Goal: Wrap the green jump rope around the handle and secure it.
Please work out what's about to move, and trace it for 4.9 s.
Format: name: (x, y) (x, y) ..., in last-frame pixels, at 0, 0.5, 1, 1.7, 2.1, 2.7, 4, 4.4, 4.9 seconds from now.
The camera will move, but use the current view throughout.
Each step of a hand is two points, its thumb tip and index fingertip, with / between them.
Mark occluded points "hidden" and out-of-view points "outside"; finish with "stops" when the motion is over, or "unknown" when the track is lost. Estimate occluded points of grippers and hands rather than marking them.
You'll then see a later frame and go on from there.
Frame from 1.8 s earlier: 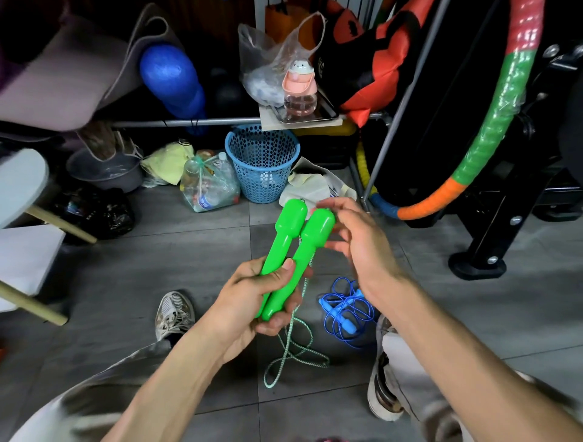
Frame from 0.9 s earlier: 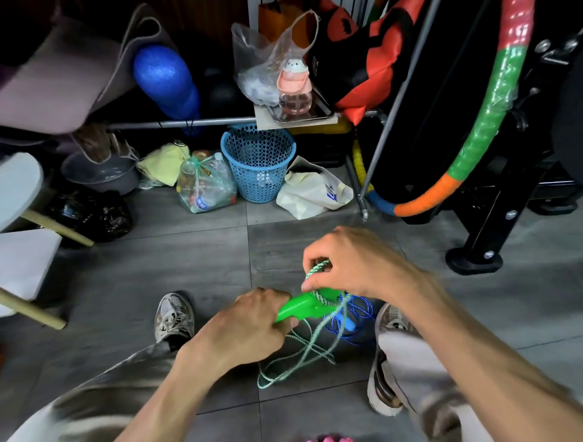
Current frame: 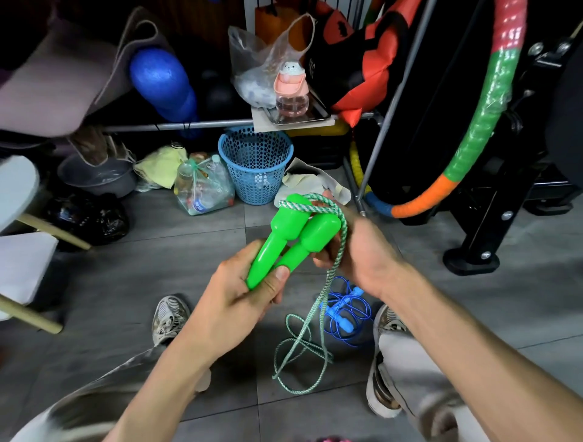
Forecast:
green jump rope: (293, 242) (291, 261) (276, 268) (246, 243) (280, 268) (290, 298) (290, 245) (285, 245) (272, 247)
left hand: (285, 270)/(293, 258) (282, 282)/(276, 288) (279, 282)/(283, 275) (251, 247)/(253, 252) (277, 282)/(269, 285) (284, 303)/(284, 288) (287, 270)/(287, 246) (280, 269)/(292, 255) (269, 270)/(273, 250)
right hand: (319, 193)/(297, 228) (303, 214)/(299, 225) (342, 218)/(333, 208) (290, 258)/(282, 249) (286, 291)/(291, 292) (284, 281)/(292, 271) (319, 200)/(289, 219) (308, 216)/(299, 225) (291, 272)/(298, 276)

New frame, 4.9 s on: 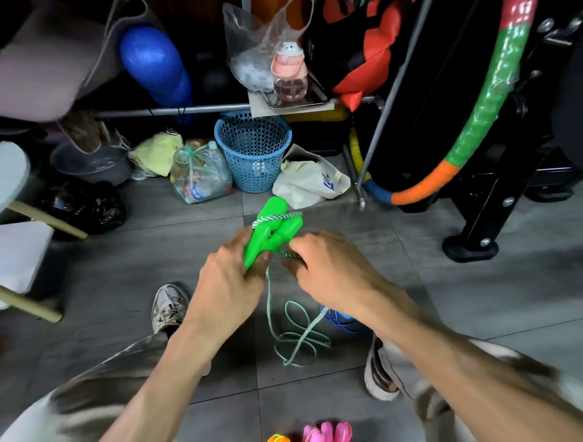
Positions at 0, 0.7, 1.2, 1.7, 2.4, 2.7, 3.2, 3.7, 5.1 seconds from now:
green jump rope: (271, 233) (327, 296) (264, 220) (246, 211) (301, 244) (292, 244) (289, 241) (297, 252) (265, 234)
left hand: (267, 257)/(272, 237) (316, 314)/(309, 317) (258, 243)/(261, 249) (249, 229)/(253, 240) (268, 280)/(278, 243) (316, 267)/(298, 265) (292, 258)/(311, 287) (298, 277)/(302, 295) (267, 253)/(259, 277)
right hand: (291, 259)/(297, 263) (310, 263)/(317, 258) (287, 236)/(276, 251) (304, 205)/(295, 221) (284, 224)/(289, 251) (280, 232)/(287, 254) (290, 228)/(286, 253) (345, 168)/(329, 180) (281, 265)/(282, 264)

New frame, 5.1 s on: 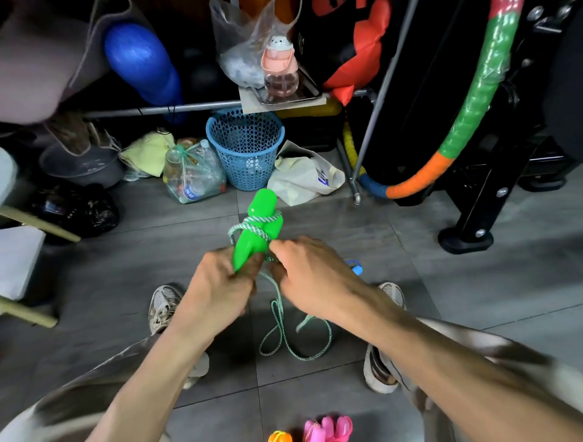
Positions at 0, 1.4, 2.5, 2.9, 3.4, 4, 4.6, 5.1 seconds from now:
green jump rope: (257, 232) (280, 227) (276, 222) (280, 242) (313, 295) (310, 242) (263, 214) (289, 229)
left hand: (259, 251)/(252, 276) (277, 263)/(285, 272) (273, 247)/(257, 246) (267, 267)/(258, 259) (299, 306)/(286, 300) (306, 279)/(288, 290) (266, 241)/(255, 252) (288, 276)/(276, 259)
right hand: (274, 263)/(275, 262) (281, 228)/(287, 242) (285, 261)/(291, 252) (303, 275)/(298, 282) (302, 278)/(305, 263) (297, 249)/(301, 253) (278, 243)/(272, 239) (261, 237)/(273, 255)

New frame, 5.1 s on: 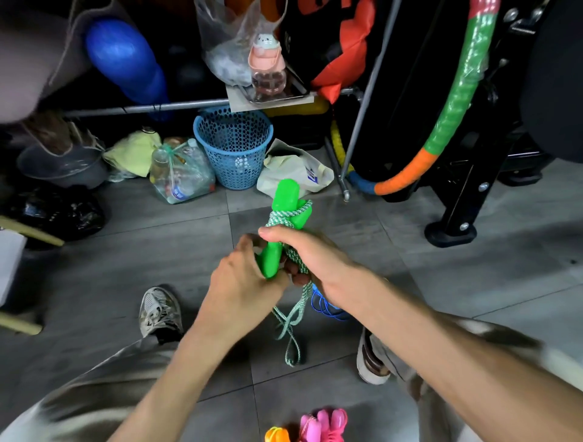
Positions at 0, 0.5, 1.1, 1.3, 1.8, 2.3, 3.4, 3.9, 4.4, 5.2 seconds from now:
green jump rope: (282, 224) (278, 217) (278, 218) (278, 218) (262, 222) (257, 226) (317, 244) (262, 217) (287, 223) (273, 231)
left hand: (282, 271)/(270, 255) (267, 234)/(288, 268) (263, 252)/(285, 273) (269, 257)/(287, 275) (264, 257)/(263, 265) (251, 250)/(238, 249) (297, 278)/(294, 282) (259, 246)/(242, 245) (271, 263)/(260, 257) (291, 291)/(281, 293)
right hand: (255, 233)/(267, 250) (271, 236)/(257, 243) (272, 227)/(281, 241) (265, 219)/(273, 236) (266, 244)/(270, 257) (281, 265)/(287, 266) (289, 243)/(313, 241) (268, 257)/(264, 254) (266, 240)/(271, 261) (253, 247)/(267, 276)

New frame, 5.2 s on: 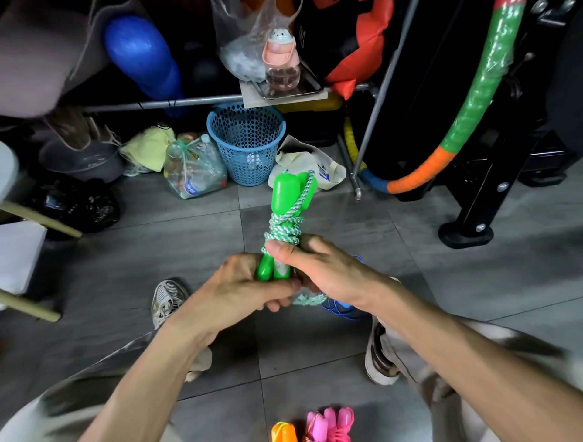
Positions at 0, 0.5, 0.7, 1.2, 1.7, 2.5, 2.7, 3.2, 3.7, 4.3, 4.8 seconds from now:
green jump rope: (285, 228) (277, 223) (275, 224) (268, 222) (267, 234) (323, 256) (287, 216) (279, 238) (271, 242) (253, 226) (275, 262)
left hand: (303, 288)/(292, 291) (290, 270)/(292, 282) (277, 256)/(293, 278) (273, 253)/(284, 270) (259, 253)/(245, 256) (298, 284)/(304, 280) (275, 245)/(278, 243) (284, 302)/(292, 270) (291, 286)/(278, 282) (248, 257)/(247, 242) (254, 283)/(253, 267)
right hand: (266, 243)/(278, 273) (269, 237)/(282, 268) (270, 236)/(283, 268) (263, 230)/(288, 268) (292, 264)/(300, 268) (307, 230)/(315, 234) (306, 225)/(318, 228) (274, 240)/(283, 246) (274, 250)/(269, 242) (257, 231)/(279, 246) (272, 285)/(284, 277)

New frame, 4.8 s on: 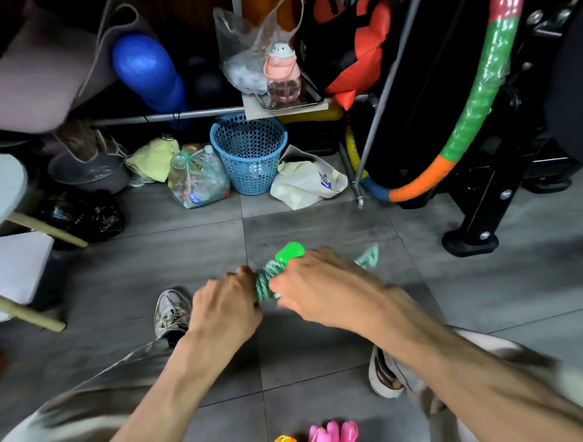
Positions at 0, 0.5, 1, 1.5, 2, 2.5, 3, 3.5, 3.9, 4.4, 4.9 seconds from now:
green jump rope: (273, 273) (311, 292) (268, 242) (277, 246) (274, 259) (268, 244) (275, 253) (271, 254) (271, 254) (280, 253) (270, 271)
left hand: (253, 294)/(252, 278) (278, 307)/(287, 291) (261, 271)/(260, 267) (257, 272)/(251, 246) (301, 308)/(297, 265) (282, 269)/(265, 268) (298, 305)/(310, 276) (283, 280)/(266, 258) (267, 277)/(250, 231) (294, 264)/(284, 233) (271, 264)/(268, 258)
right hand: (270, 297)/(282, 289) (294, 264)/(300, 262) (290, 235)/(294, 235) (271, 243)/(285, 254) (270, 251)/(277, 263) (267, 240)/(259, 236) (282, 252)/(301, 266) (290, 257)/(303, 258) (284, 254)/(305, 255) (295, 235)/(291, 225) (276, 251)/(277, 246)

